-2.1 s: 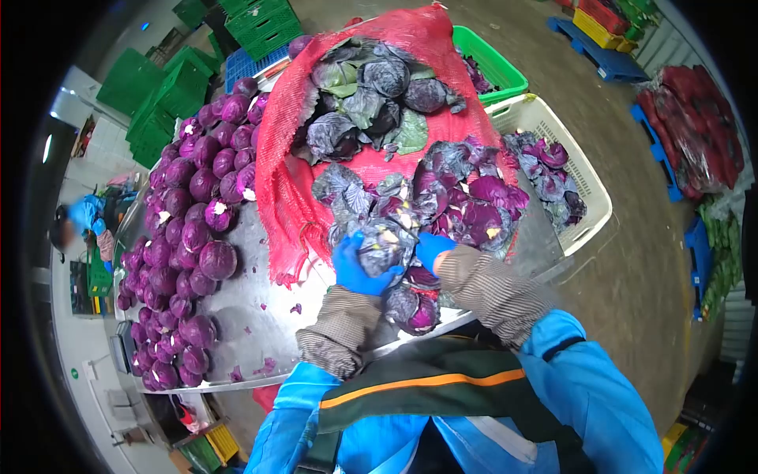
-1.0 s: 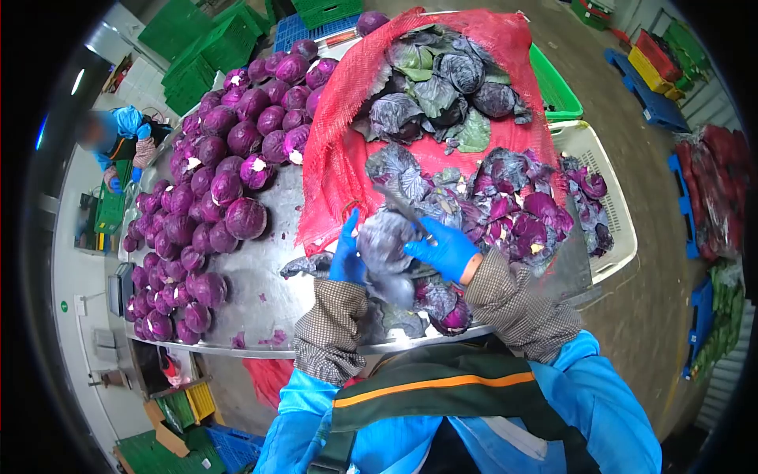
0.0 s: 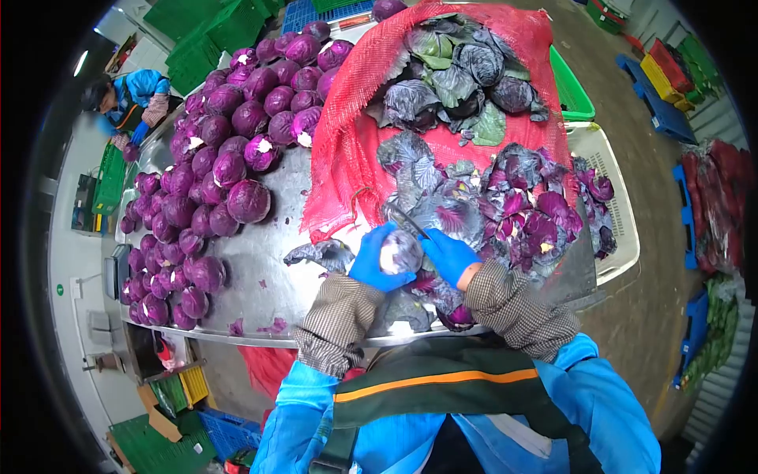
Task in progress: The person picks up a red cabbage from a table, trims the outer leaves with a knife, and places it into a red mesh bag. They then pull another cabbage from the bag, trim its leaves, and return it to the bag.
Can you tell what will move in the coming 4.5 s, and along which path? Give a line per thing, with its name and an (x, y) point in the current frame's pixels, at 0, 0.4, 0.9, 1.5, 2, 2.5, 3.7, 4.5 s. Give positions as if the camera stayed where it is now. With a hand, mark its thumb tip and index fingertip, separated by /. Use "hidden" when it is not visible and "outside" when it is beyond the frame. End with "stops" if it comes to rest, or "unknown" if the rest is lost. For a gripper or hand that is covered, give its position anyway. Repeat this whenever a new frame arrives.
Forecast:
small red cabbage: (399, 252) (406, 230) (407, 238) (411, 257) (402, 258) (410, 272) (405, 238) (388, 252)
curved knife: (406, 222) (427, 229) (426, 205) (416, 205) (444, 209) (444, 217) (419, 236) (426, 197)
left hand: (405, 273)/(387, 222) (428, 243)/(385, 206) (430, 251)/(386, 211) (425, 280)/(406, 219) (409, 275)/(388, 220) (414, 291)/(403, 235) (428, 253)/(381, 219) (405, 274)/(365, 228)
right hand: (423, 244)/(424, 240) (440, 239)/(444, 235) (432, 220)/(439, 214) (424, 242)/(430, 239) (444, 247)/(444, 242) (443, 258)/(442, 254) (443, 252)/(447, 250) (429, 225)/(437, 208)

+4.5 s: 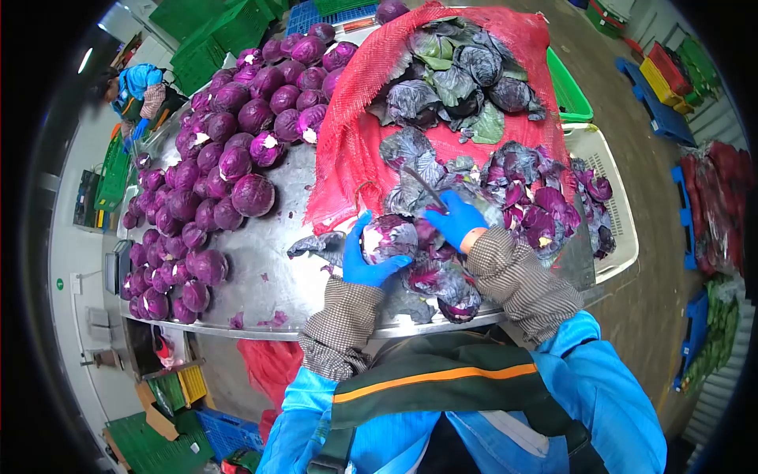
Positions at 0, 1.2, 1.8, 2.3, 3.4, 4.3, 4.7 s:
small red cabbage: (390, 241) (372, 229) (385, 245) (388, 235) (407, 249) (392, 239) (378, 236)
curved knife: (426, 190) hidden (404, 226) (396, 227) (411, 210) (409, 198) (480, 159)
left hand: (406, 261)/(368, 217) (332, 217)/(380, 215) (397, 246)/(365, 228) (406, 237)/(363, 225) (422, 275)/(396, 215) (420, 272)/(376, 213) (332, 226)/(396, 220)
right hand: (429, 216)/(437, 200) (426, 226)/(446, 184) (420, 242)/(420, 228) (418, 239)/(420, 235) (427, 247)/(429, 229) (422, 238)/(425, 211) (469, 200)/(467, 185)

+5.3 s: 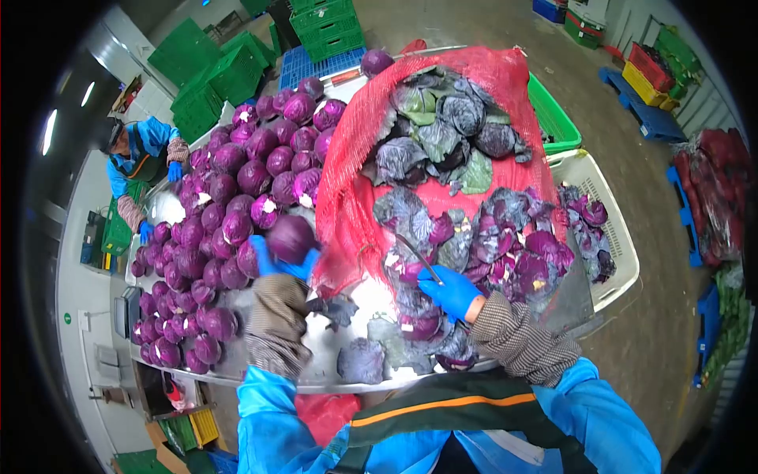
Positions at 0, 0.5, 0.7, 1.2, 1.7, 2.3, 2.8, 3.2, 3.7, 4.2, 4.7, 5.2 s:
small red cabbage: (290, 238) (254, 179) stops
large red cabbage: (400, 161) (400, 161) (401, 160) (366, 234) (398, 281) (393, 293) (375, 300) (382, 306) (394, 294) (393, 308) (356, 295) (360, 300)
curved knife: (417, 256) (417, 145) (412, 141) (429, 194) (422, 279) (426, 263) (394, 280) (406, 288) (402, 286) (400, 266) (407, 254) (382, 246)
left hand: (252, 237)/(291, 225) (362, 154)/(368, 167) (370, 151)/(380, 155) (367, 230)/(356, 210) (419, 294)/(375, 257) (411, 317)/(370, 268) (343, 303)/(316, 272) (388, 333)/(357, 298) (416, 310)/(366, 271) (416, 333)/(370, 287) (318, 290)/(355, 276) (304, 294)/(348, 274)
right hand: (421, 287)/(423, 275) (415, 165)/(429, 153) (407, 164)/(424, 146) (428, 226)/(426, 224) (434, 294)/(439, 289) (433, 276)/(439, 272) (397, 302)/(409, 289) (416, 300)/(423, 296) (425, 300)/(432, 297) (406, 278)/(411, 266) (401, 276)/(410, 239) (390, 290)/(390, 281)

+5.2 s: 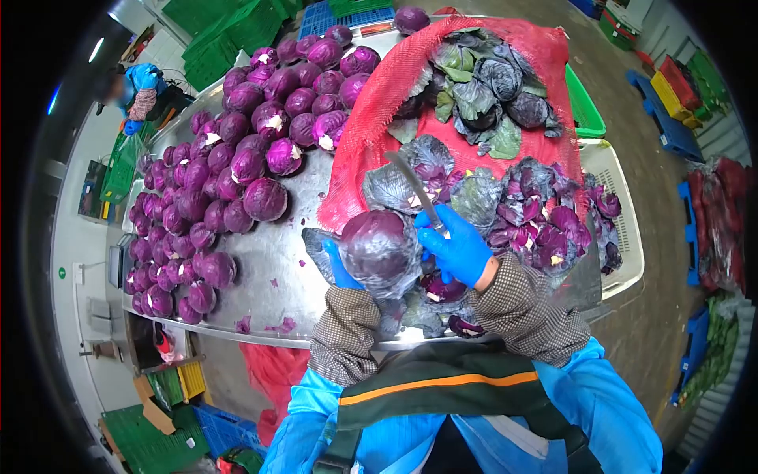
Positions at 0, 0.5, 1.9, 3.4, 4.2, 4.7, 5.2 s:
large red cabbage: (379, 249) (395, 259) (399, 252) (419, 245) (416, 244) (381, 248) (406, 251)
curved knife: (418, 190) (426, 194) (407, 221) (420, 194) (425, 205) (415, 188) (424, 203)
left hand: (320, 237)/(368, 221) (344, 239)/(388, 232) (416, 275)/(368, 231) (444, 270)/(397, 217) (445, 270)/(396, 216) (404, 272)/(350, 223) (431, 285)/(376, 226)
right hand: (422, 237)/(422, 228) (437, 250)/(439, 231) (419, 243)/(422, 232) (435, 223)/(439, 224) (435, 228)/(441, 209) (417, 223)/(424, 202) (434, 245)/(433, 223)

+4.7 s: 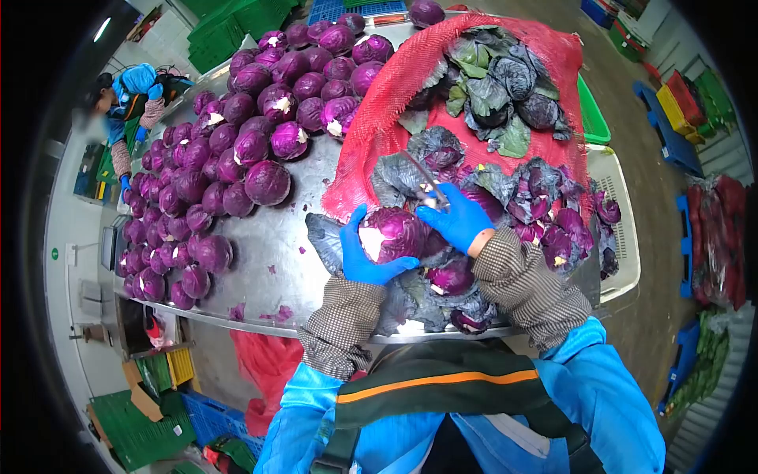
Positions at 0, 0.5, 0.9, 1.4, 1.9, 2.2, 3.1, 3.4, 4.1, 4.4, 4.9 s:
large red cabbage: (391, 237) (418, 242) (413, 237) (416, 244) (409, 239) (390, 241) (402, 241) (411, 237) (398, 264) (422, 258) (425, 254)
curved knife: (428, 179) (438, 194) (478, 178) (466, 215) (445, 221) (491, 183) (410, 239) (417, 233) (436, 221) (434, 233) (434, 262)
left hand: (413, 264)/(360, 210) (441, 278)/(391, 213) (358, 220)/(412, 214) (369, 224)/(416, 223) (361, 225)/(413, 212) (369, 233)/(404, 218) (427, 257)/(375, 228) (435, 255)/(378, 223) (414, 280)/(370, 247) (442, 280)/(395, 235) (440, 273)/(402, 226)
right hand: (428, 214)/(436, 194) (445, 237)/(444, 215) (472, 216)/(486, 185) (474, 241)/(475, 226) (452, 246)/(460, 231) (488, 208)/(497, 197) (441, 267)/(443, 258) (451, 246)/(453, 243) (445, 236)/(451, 225) (465, 256)/(467, 253) (466, 272)/(468, 269)

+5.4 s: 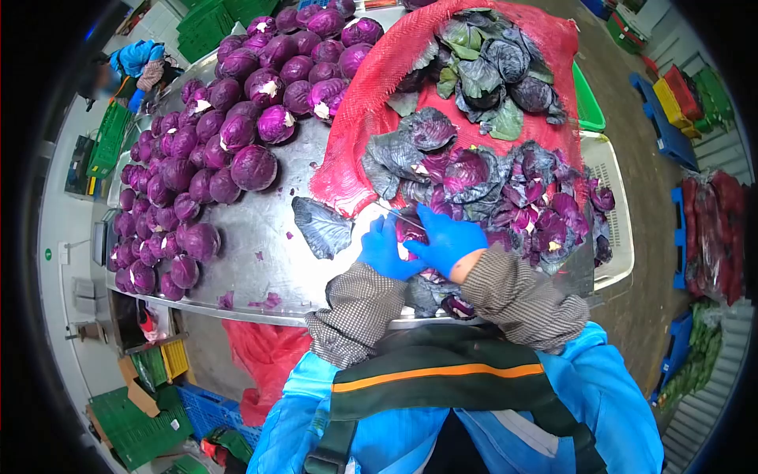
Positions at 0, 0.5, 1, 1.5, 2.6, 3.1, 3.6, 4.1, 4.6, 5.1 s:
large red cabbage: (410, 237) (386, 250) (396, 256) (384, 249) (385, 237) (379, 229) (362, 228) (281, 190) (240, 129) (240, 129)
curved knife: (400, 216) (417, 207) (392, 232) (394, 227) (494, 156) (410, 189) (405, 179) (379, 211) hidden hidden
heap of cabbage leaves: (491, 205) (491, 205) (491, 205) (491, 205) (491, 205) (491, 205) (491, 205) (491, 205) (480, 215) (559, 192)
left hand: (431, 265)/(390, 210) (391, 247)/(365, 224) (404, 277)/(380, 227) (384, 243)/(360, 232) (349, 236)/(375, 214) (382, 238)/(355, 200) (305, 215)/(363, 206) (231, 184)/(274, 168) (426, 185)/(403, 162) (609, 216)/(604, 176)
right hand: (420, 233)/(427, 222) (419, 223)/(426, 204) (407, 250)/(404, 229) (398, 257)/(410, 230) (477, 204)/(472, 178) (416, 223)/(420, 200) (401, 222)/(411, 177) (384, 246)/(387, 224) (412, 302)/(404, 271) (559, 244)/(564, 237)

